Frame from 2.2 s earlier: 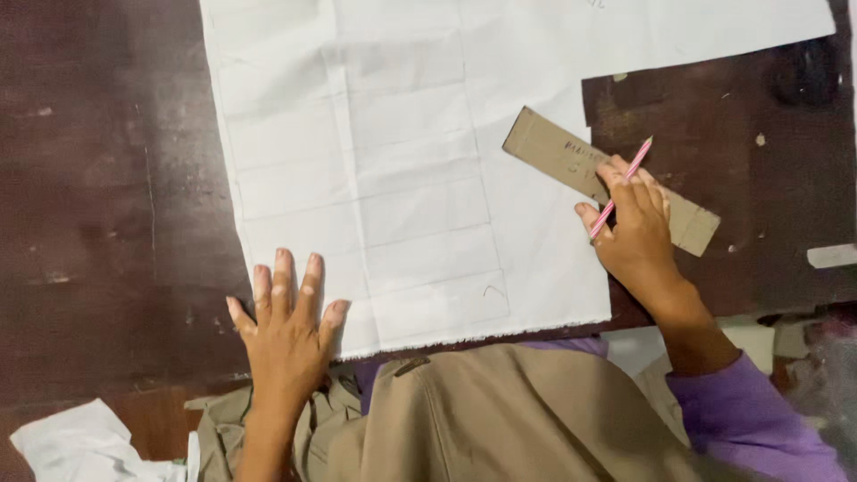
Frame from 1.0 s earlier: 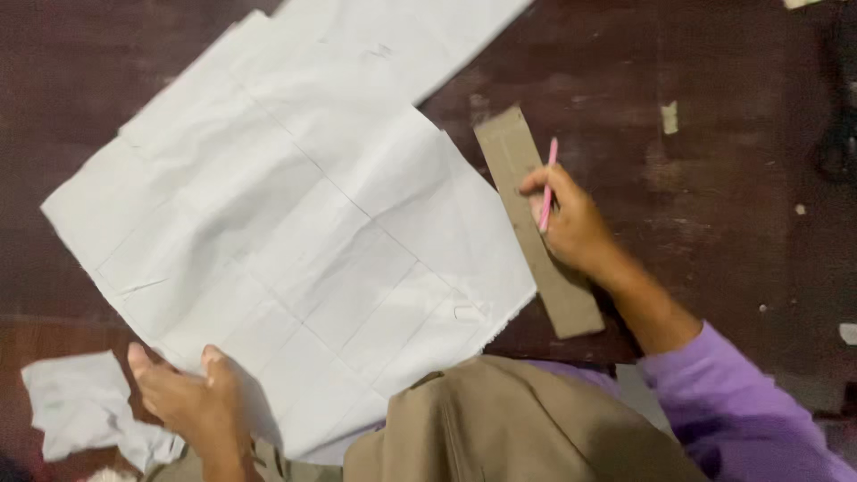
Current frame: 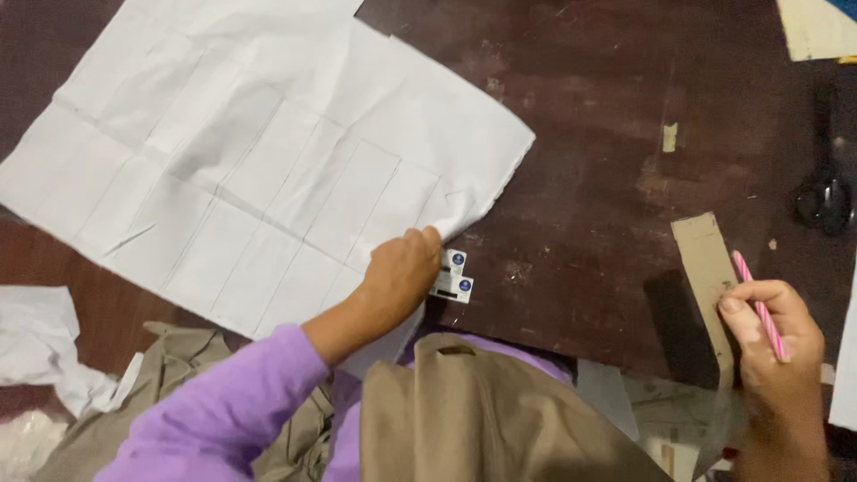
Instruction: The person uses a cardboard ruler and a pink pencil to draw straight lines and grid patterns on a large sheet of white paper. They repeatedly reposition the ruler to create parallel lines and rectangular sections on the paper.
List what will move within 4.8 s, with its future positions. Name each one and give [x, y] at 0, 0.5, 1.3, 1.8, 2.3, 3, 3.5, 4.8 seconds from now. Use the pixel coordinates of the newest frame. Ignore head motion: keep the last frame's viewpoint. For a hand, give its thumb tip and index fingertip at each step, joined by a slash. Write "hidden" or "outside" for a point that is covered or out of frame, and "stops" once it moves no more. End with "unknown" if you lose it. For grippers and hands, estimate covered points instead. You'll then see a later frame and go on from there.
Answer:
large white sheet: [268, 120] [492, 168] [473, 153] stops
brown cardboard ruler: [719, 328] [803, 327] [562, 179] [430, 92] [414, 84] [415, 87] stops
pink pencil: [761, 307] outside [586, 160] [487, 96] [519, 123] stops
left hand: [419, 258]/[425, 264] [640, 241]/[639, 228] [415, 126]/[398, 72] [411, 147]/[395, 108] [389, 131]/[372, 98] [386, 135]/[374, 105] [386, 135]/[373, 103] [387, 143]/[385, 100]
right hand: [729, 311]/[734, 311] [813, 300]/[817, 298] [549, 191]/[565, 167] [459, 124]/[464, 100] [499, 137]/[497, 129] [505, 135]/[499, 129] stops

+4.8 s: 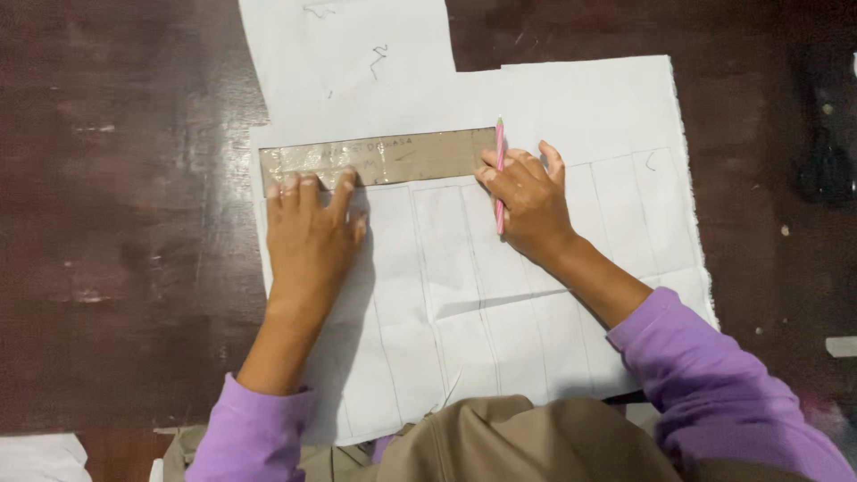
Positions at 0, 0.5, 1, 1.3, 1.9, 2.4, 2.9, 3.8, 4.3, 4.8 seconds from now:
brown cardboard ruler: [383, 161] [380, 158] [392, 154] [399, 153] [392, 175] [399, 177] [408, 177] [418, 171] [408, 174] [389, 169]
pink pencil: [499, 177] [495, 174] [502, 164] [504, 159] [249, 129] [239, 145] [239, 131] [222, 121] [245, 113] [285, 100]
left hand: [361, 222]/[349, 180] [386, 197]/[355, 162] [381, 169]/[351, 152] [368, 177]/[356, 173] [344, 178]/[348, 164] [354, 183]/[355, 171] [368, 184]/[364, 174] [373, 183]/[355, 162] [371, 182]/[356, 179] [347, 186]/[341, 176]
right hand: [489, 187]/[480, 185] [490, 189]/[477, 183] [498, 183]/[485, 181] [501, 177]/[486, 173] [247, 159]/[248, 162] [248, 174]/[245, 182] [243, 161]/[242, 160] [219, 138]/[231, 156] [242, 136]/[246, 146] [283, 126]/[283, 139]

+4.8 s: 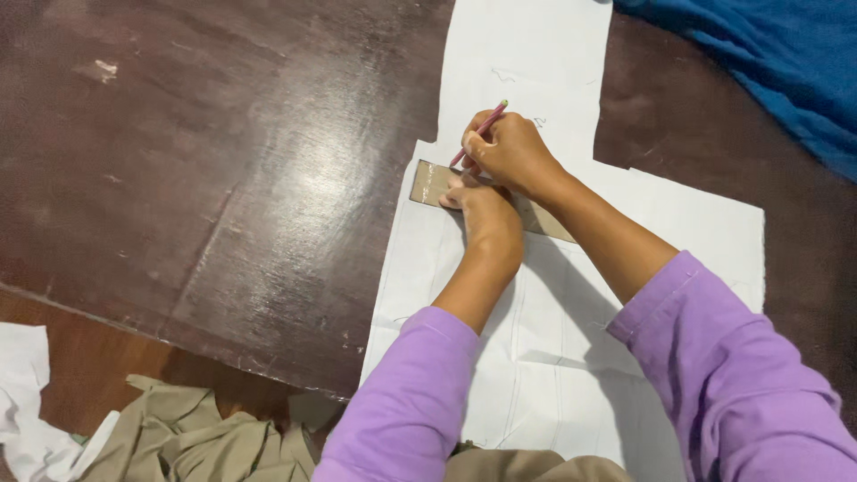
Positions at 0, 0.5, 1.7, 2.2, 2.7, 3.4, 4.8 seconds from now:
brown cardboard ruler: [530, 216] [527, 214] [531, 206] [548, 211] [504, 198] [493, 199] [504, 201]
pink pencil: [479, 133] [523, 144] [640, 229] [633, 242] [643, 235] [658, 203] [663, 231]
left hand: [491, 216]/[481, 206] [486, 206]/[475, 197] [490, 210]/[478, 211] [517, 201]/[528, 189] [519, 233]/[580, 235] [522, 241]/[583, 232] [519, 243]/[586, 236]
right hand: [467, 151]/[460, 161] [507, 163]/[504, 168] [627, 229]/[623, 231] [618, 251]/[625, 263] [635, 241]/[628, 234] [647, 210]/[631, 210] [646, 237]/[638, 235]

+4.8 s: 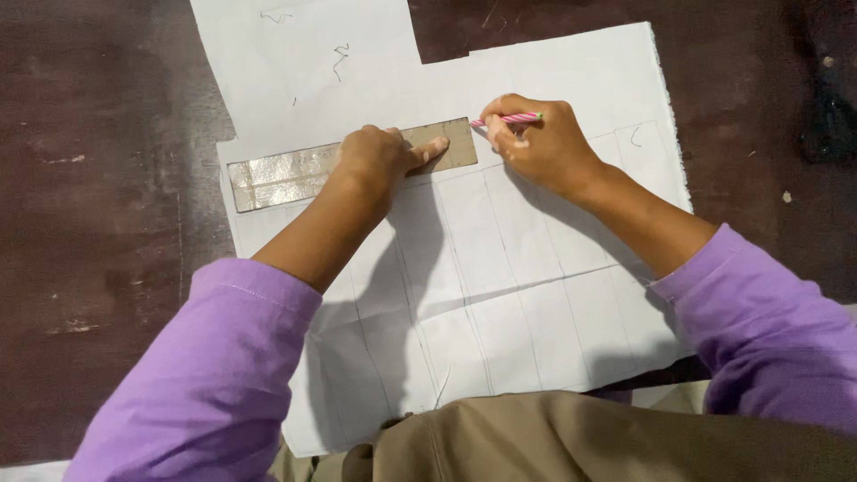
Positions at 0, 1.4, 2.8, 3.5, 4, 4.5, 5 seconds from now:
brown cardboard ruler: [332, 166] [330, 168] [351, 164] [351, 165] [347, 159] [359, 164] [364, 163]
pink pencil: [506, 119] [523, 159] [478, 161] [452, 170] [350, 188] [300, 204] [302, 207]
left hand: [371, 202]/[443, 157] [375, 200]/[441, 159] [290, 186]/[308, 177] [316, 179]/[273, 192] [320, 174]/[273, 196] [316, 183]/[290, 193] [319, 186]/[299, 186]
right hand: [492, 134]/[484, 136] [506, 172]/[495, 172] [469, 172]/[457, 173] [439, 179]/[424, 185] [337, 197]/[324, 203] [288, 220]/[277, 215] [291, 221]/[278, 224]

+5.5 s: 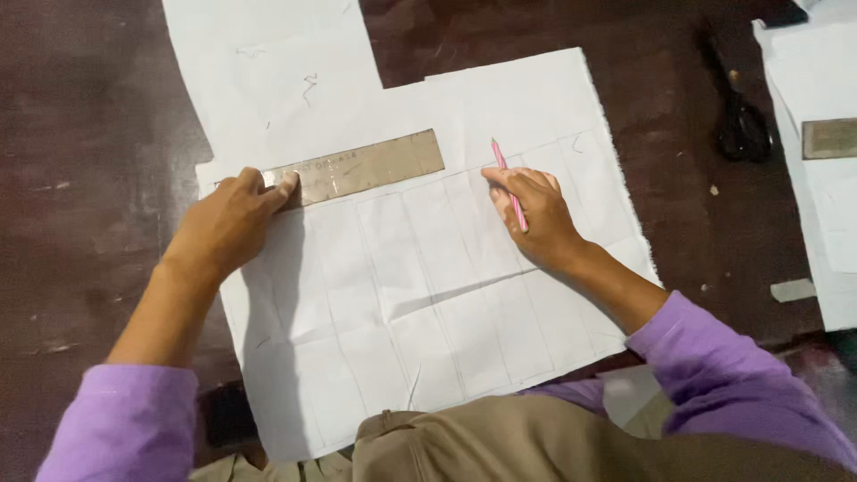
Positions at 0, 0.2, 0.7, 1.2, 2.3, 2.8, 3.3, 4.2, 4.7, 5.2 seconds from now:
brown cardboard ruler: [337, 174] [375, 181] [365, 158] [389, 111] [452, 116] [536, 115] [538, 119] [452, 99] stops
pink pencil: [510, 186] [506, 183] [447, 167] [473, 113] [535, 118] [622, 118] [652, 117] [551, 99] stops
left hand: [261, 220]/[291, 197] [316, 219]/[334, 198] [347, 215]/[334, 188] [371, 176]/[363, 147] [427, 184]/[420, 154] [516, 195]/[505, 160] [513, 195]/[506, 162] [411, 164]/[410, 135] stops
right hand: [495, 201]/[483, 186] [491, 202]/[481, 181] [439, 195]/[429, 169] [459, 138]/[453, 116] [530, 141]/[522, 125] [612, 135]/[608, 125] [645, 132]/[631, 115] [557, 133]/[537, 109] [556, 133]/[537, 109] [548, 119]/[538, 108]

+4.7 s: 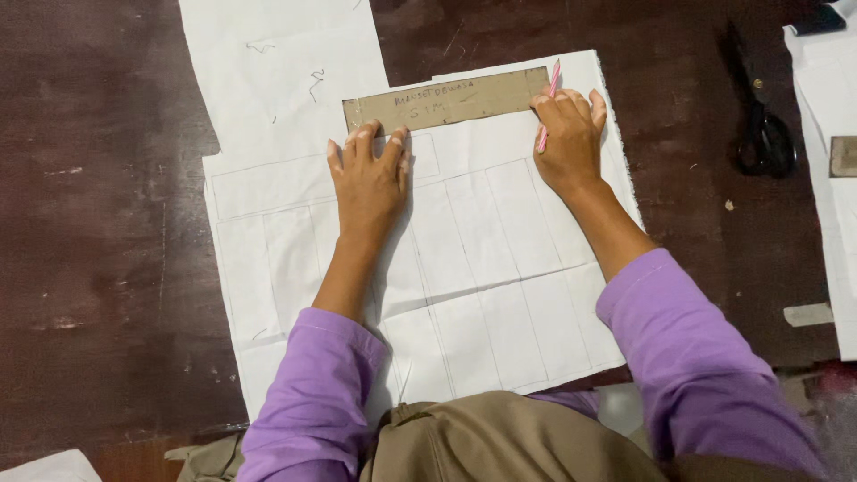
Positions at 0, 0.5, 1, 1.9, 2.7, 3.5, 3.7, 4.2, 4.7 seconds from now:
brown cardboard ruler: [447, 103] [449, 105] [449, 103] [447, 103] [451, 102] [469, 100] [476, 98] [480, 100] [485, 98]
pink pencil: [549, 106] [550, 109] [549, 107] [547, 104] [553, 105] [570, 98] [576, 98] [578, 100] [584, 96]
left hand: [404, 165]/[403, 138] [407, 170]/[408, 141] [406, 168]/[408, 142] [410, 150]/[411, 125] [416, 157]/[415, 132] [382, 164]/[399, 138] [388, 168]/[405, 141] [394, 171]/[409, 142] [398, 169]/[414, 140]
right hand: [554, 140]/[535, 115] [546, 125]/[536, 114] [544, 127]/[535, 113] [540, 126]/[534, 110] [543, 126]/[539, 113] [559, 123]/[556, 110] [567, 119]/[562, 107] [574, 118]/[566, 109] [575, 115]/[570, 106]

